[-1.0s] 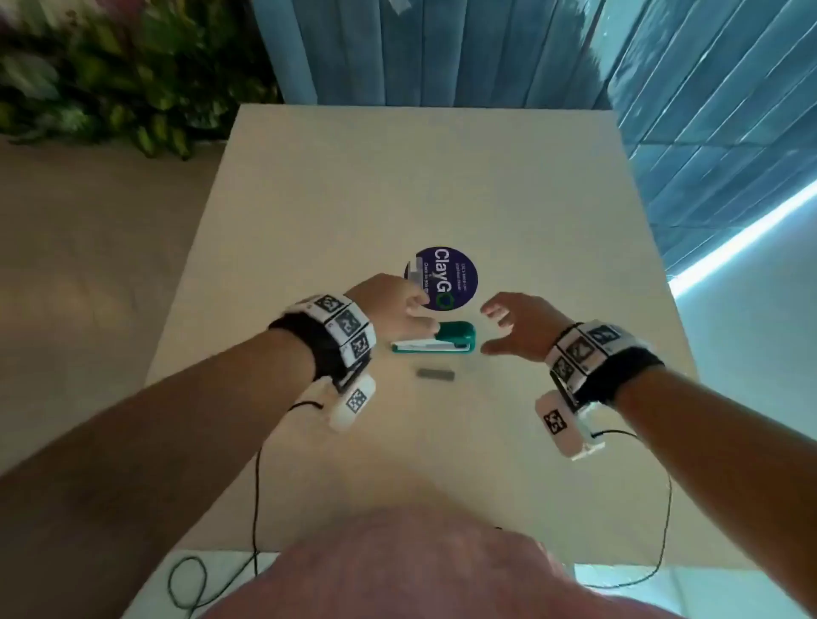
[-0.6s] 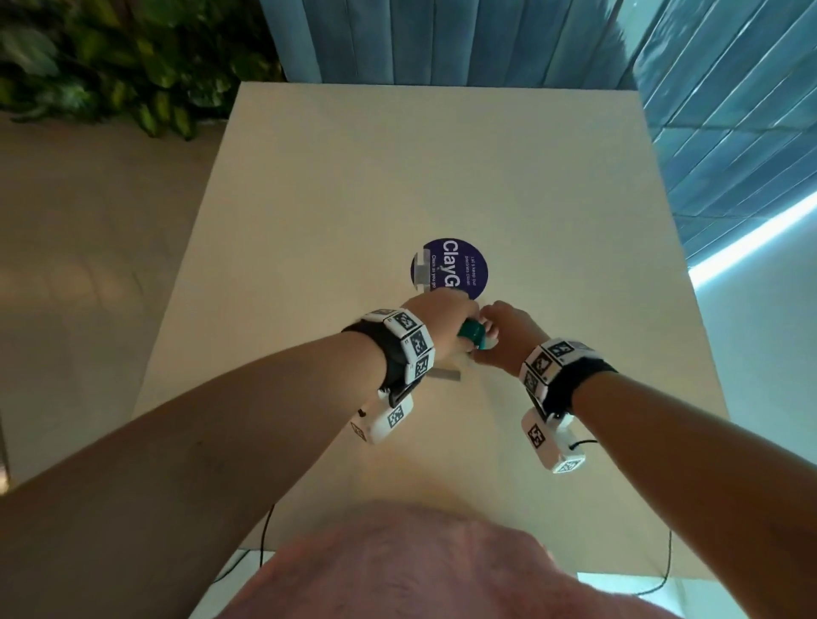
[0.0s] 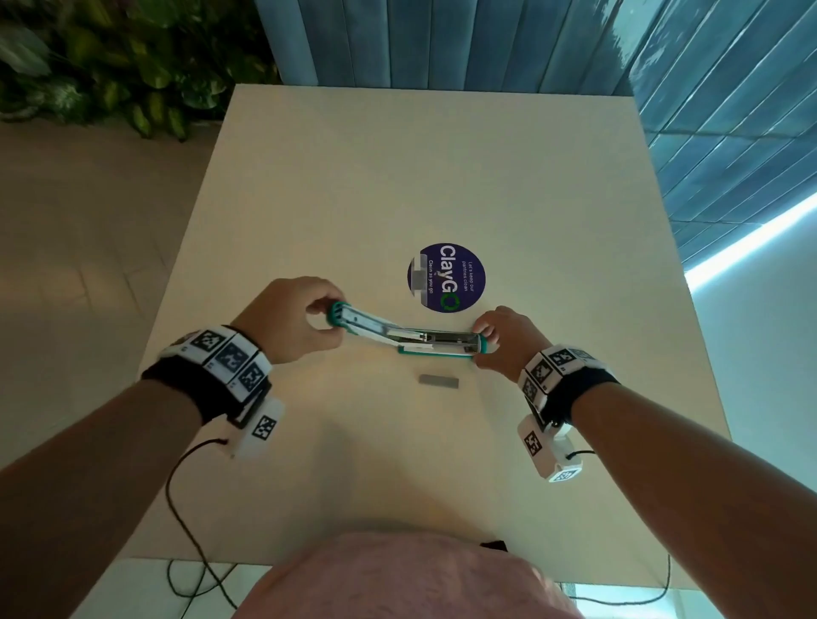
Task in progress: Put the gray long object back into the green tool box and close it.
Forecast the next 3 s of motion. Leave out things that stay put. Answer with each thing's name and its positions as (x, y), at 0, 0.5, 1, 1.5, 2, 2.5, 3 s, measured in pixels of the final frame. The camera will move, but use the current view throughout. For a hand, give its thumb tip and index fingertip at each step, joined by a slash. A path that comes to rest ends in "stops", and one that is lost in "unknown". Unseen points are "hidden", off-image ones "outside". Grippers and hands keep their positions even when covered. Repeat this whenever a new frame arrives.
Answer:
green and white stapler (tool box): (411, 337) (396, 341) (402, 341) (394, 340) (392, 340) (401, 340) (456, 334)
left hand: (339, 335)/(346, 310) (328, 357)/(334, 335) (326, 357)/(335, 334) (325, 356)/(336, 334) (326, 355)/(335, 333) (324, 349)/(336, 325) (453, 343)/(461, 313)
right hand: (475, 361)/(474, 336) (454, 361)/(446, 349) (437, 377)/(437, 374) (454, 334)/(452, 335) (453, 334)/(444, 333) (468, 358)/(467, 335) (469, 358)/(470, 335)

